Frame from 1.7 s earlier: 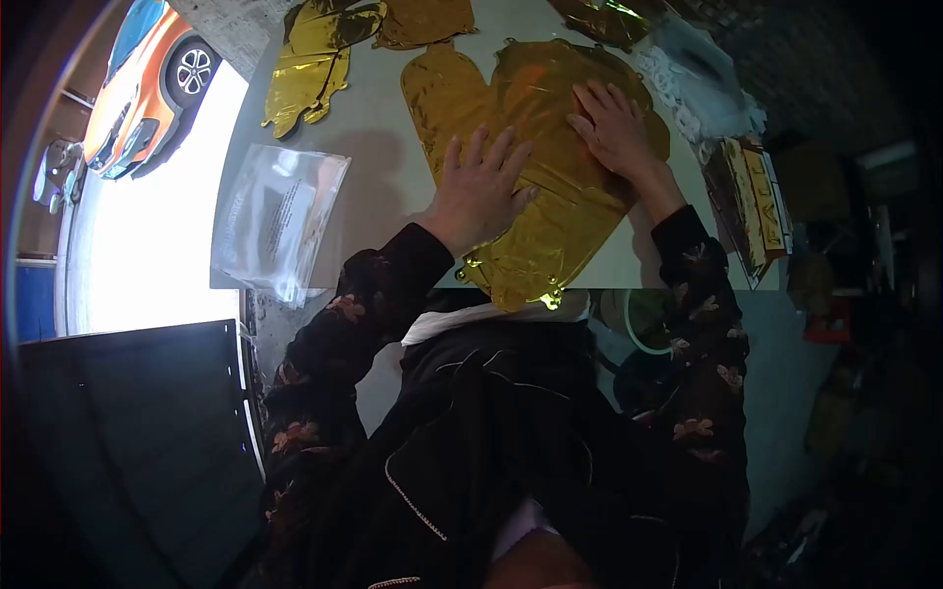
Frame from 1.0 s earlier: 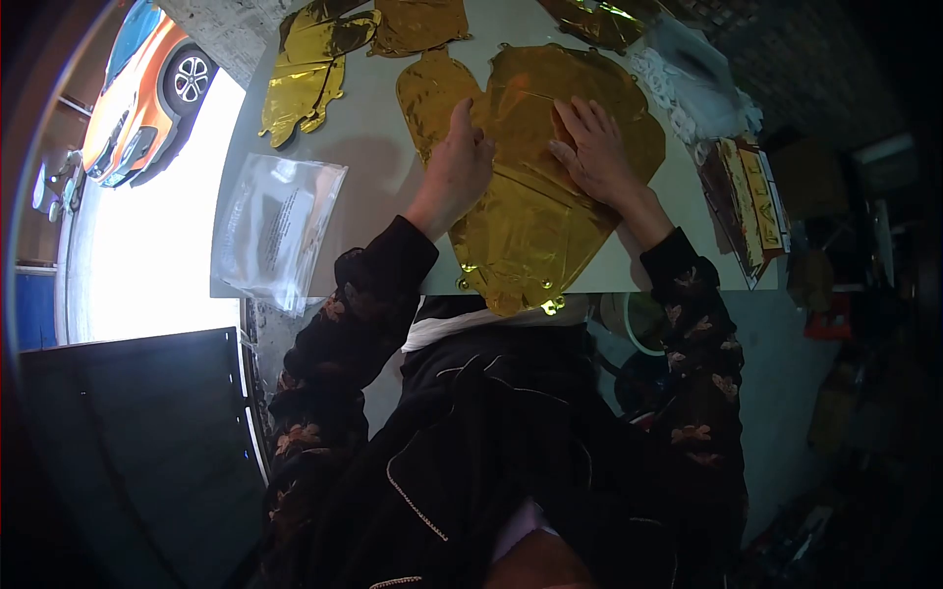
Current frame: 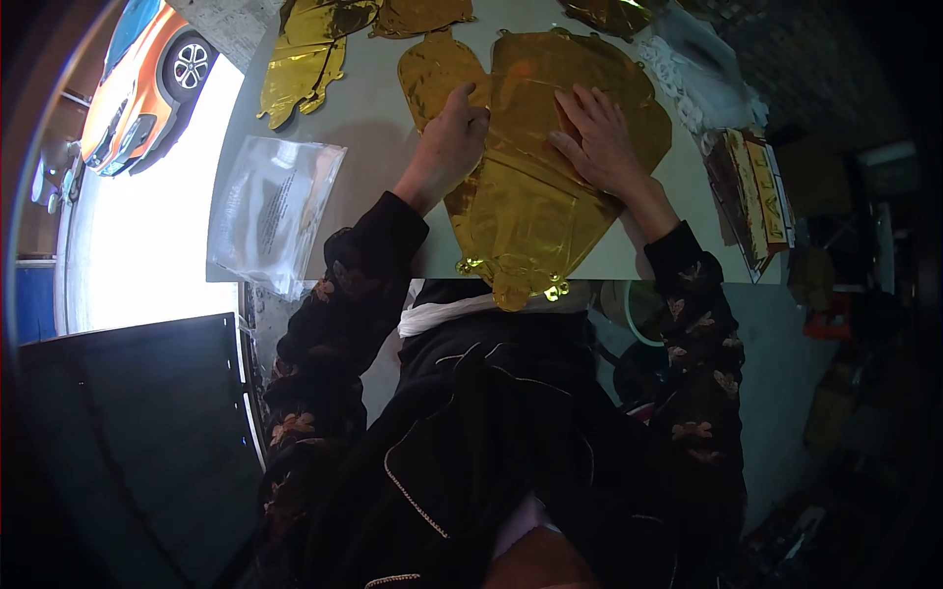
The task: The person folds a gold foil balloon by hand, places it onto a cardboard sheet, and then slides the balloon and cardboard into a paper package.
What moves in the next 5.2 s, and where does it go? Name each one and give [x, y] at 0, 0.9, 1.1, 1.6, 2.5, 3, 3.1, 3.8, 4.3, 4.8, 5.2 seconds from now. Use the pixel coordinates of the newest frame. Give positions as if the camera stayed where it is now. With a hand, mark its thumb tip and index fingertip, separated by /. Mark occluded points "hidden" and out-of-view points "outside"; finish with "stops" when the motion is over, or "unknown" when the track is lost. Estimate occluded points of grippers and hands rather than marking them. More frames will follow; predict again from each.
large gold foil balloon: [532, 155] [536, 155] [536, 155] [540, 152] [534, 153] [557, 159] [558, 158] [562, 159] [558, 163] stops
left hand: [483, 119]/[468, 88] [534, 182]/[535, 132] [534, 185]/[534, 135] [533, 187]/[526, 137] [446, 120]/[425, 121] [551, 130]/[545, 86] [538, 113]/[532, 80] [532, 122]/[530, 83] [540, 132]/[529, 82] [504, 201]/[519, 151] [479, 217]/[504, 169]

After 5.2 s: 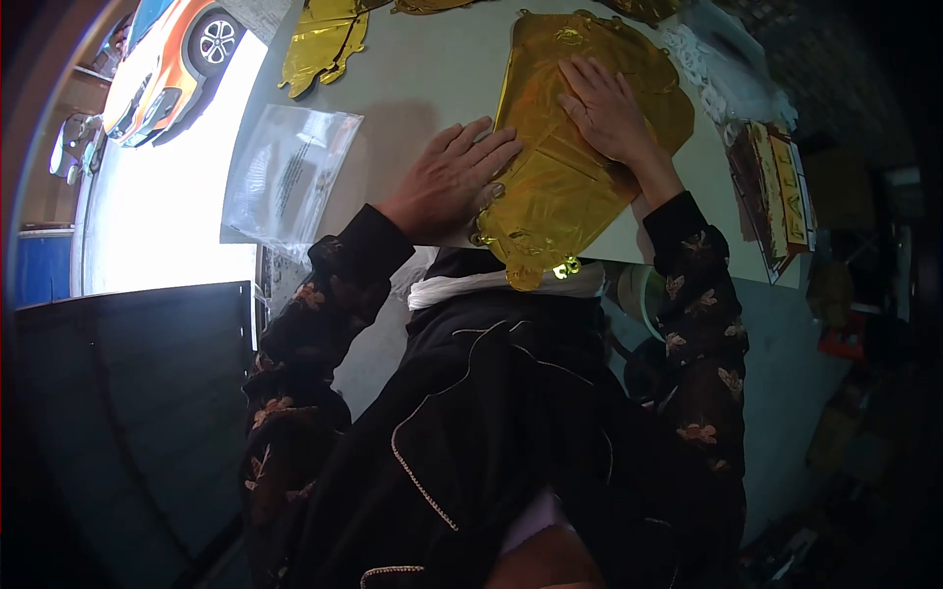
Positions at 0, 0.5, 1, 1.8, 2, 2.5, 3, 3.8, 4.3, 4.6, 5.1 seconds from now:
left hand: [491, 188]/[518, 142] [477, 217]/[491, 161] [473, 245]/[483, 198] [468, 241]/[482, 198] [462, 233]/[480, 201] [538, 108]/[549, 71] [524, 65]/[511, 35] [524, 86]/[519, 49] [555, 108]/[559, 70] [570, 120]/[567, 76] [553, 102]/[540, 64]
right hand: [561, 99]/[566, 62] [561, 100]/[566, 62] [562, 99]/[570, 59] [564, 99]/[574, 59] [563, 104]/[574, 61] [561, 105]/[575, 66] [563, 106]/[584, 68] stops

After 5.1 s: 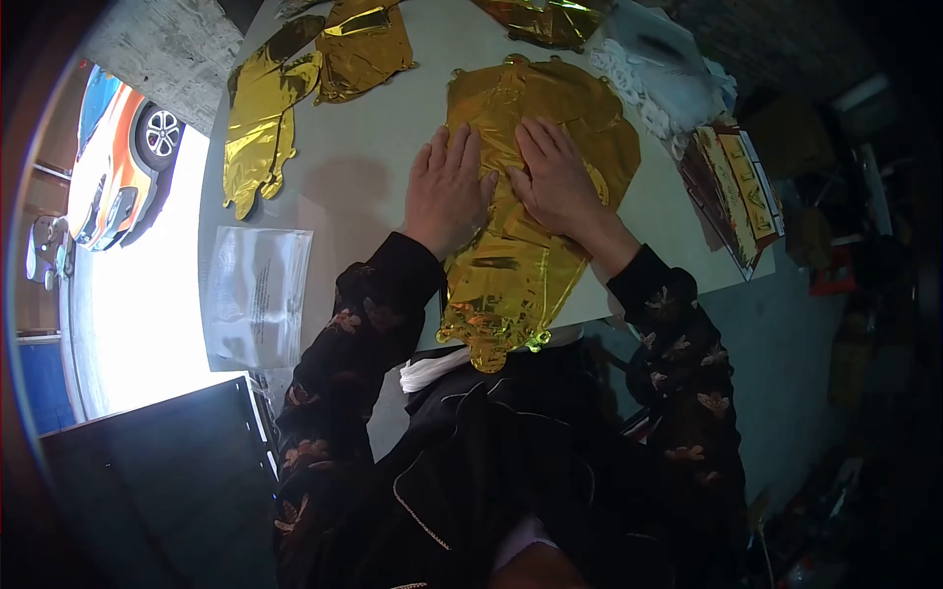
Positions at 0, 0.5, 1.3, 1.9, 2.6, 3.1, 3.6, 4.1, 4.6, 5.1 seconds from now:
large gold foil balloon: [523, 200] [521, 201] [526, 228] [528, 215] [519, 207] [522, 202] [522, 202] [517, 202] [517, 213] [517, 211]
left hand: [492, 174]/[471, 134] [508, 205]/[511, 155] [513, 205]/[514, 160] stops
right hand: [511, 171]/[523, 128] [512, 170]/[521, 127] [559, 367]/[519, 341] [615, 219]/[576, 197] [605, 149]/[589, 134] [602, 129]/[589, 144] [595, 99]/[595, 113] [583, 65]/[580, 77] [469, 118]/[474, 106] [513, 110]/[519, 79]

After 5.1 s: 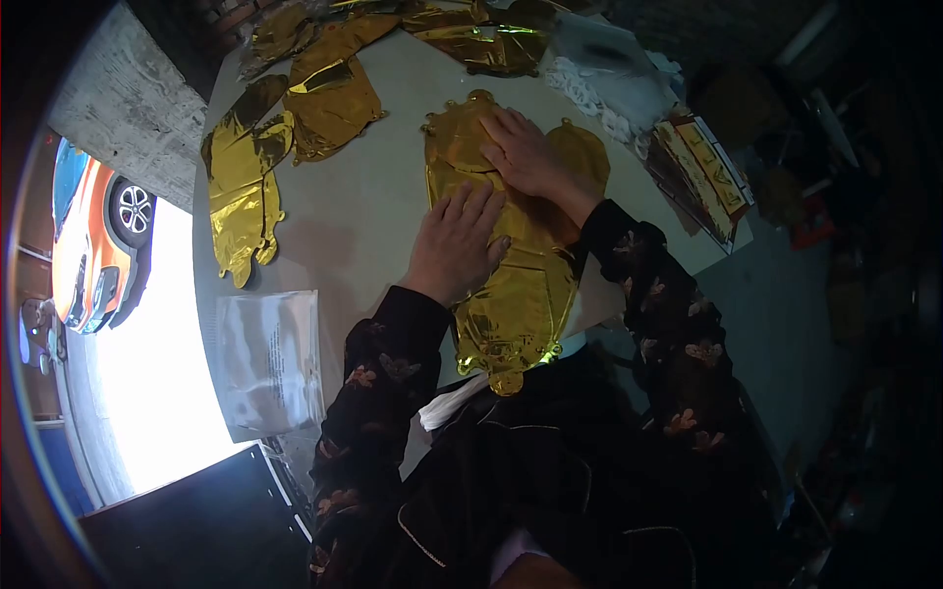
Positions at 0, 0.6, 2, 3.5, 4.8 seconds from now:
left hand: [504, 239]/[496, 193] [505, 240]/[495, 194] [501, 236]/[499, 197] [496, 237]/[489, 193] [474, 215]/[476, 185]
right hand: [485, 144]/[485, 113] [475, 160]/[476, 124] [568, 362]/[535, 360] [496, 175]/[497, 141] [497, 204]/[508, 153]

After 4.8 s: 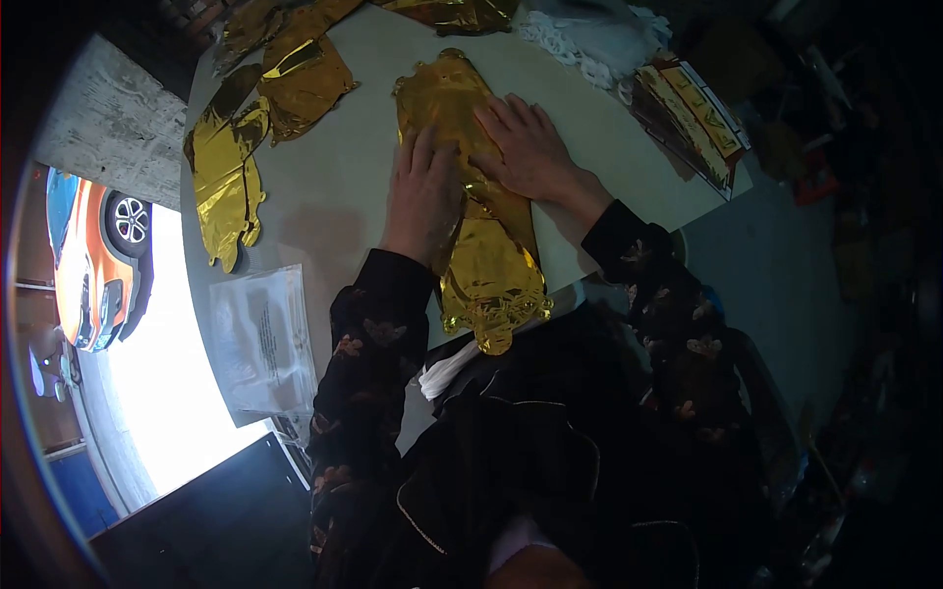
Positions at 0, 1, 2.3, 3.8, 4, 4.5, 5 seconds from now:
left hand: [450, 172]/[450, 141] [455, 159]/[452, 124] [443, 119]/[436, 84] [460, 151]/[464, 117] [462, 151]/[463, 117] [462, 149]/[460, 118] [467, 149]/[470, 113]
right hand: [474, 158]/[482, 107] [464, 213]/[467, 131] [473, 163]/[463, 115] [516, 346]/[485, 253] [480, 338]/[425, 267] [503, 372]/[435, 321] [564, 321]/[538, 263]

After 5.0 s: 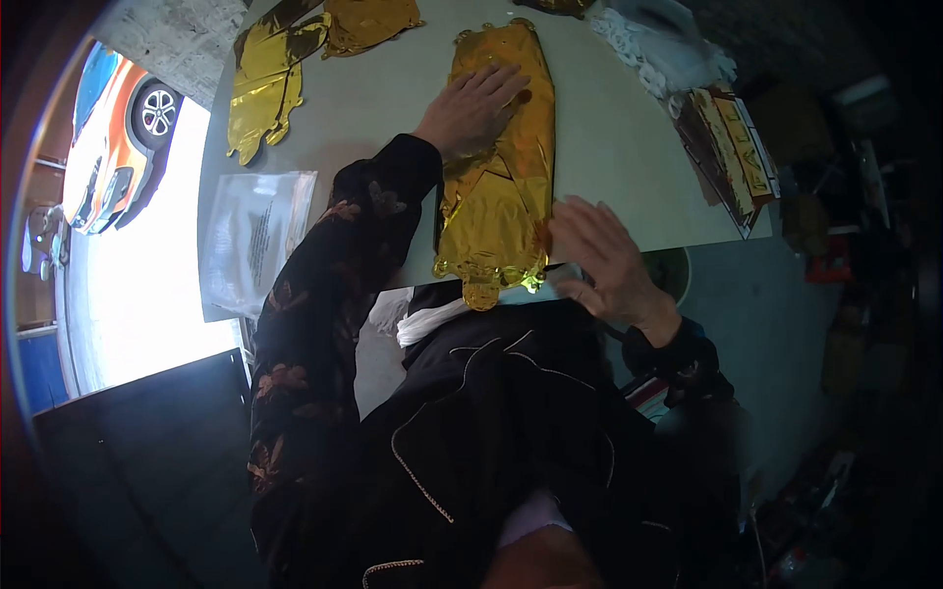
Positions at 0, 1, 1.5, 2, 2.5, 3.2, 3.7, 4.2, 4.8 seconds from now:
left hand: [511, 109]/[524, 77] [485, 149]/[510, 119] [514, 169]/[536, 132] [511, 169]/[528, 125] [422, 133]/[431, 95] [438, 179]/[441, 140] [475, 141]/[506, 119] [472, 151]/[500, 131] [461, 165]/[476, 149]
right hand: [560, 296]/[551, 228] [543, 277]/[541, 203] [543, 279]/[539, 202] [537, 126]/[529, 90] [532, 115]/[525, 74] [533, 113]/[525, 73] [531, 114]/[525, 74] [572, 163]/[552, 128] [551, 165]/[539, 151]

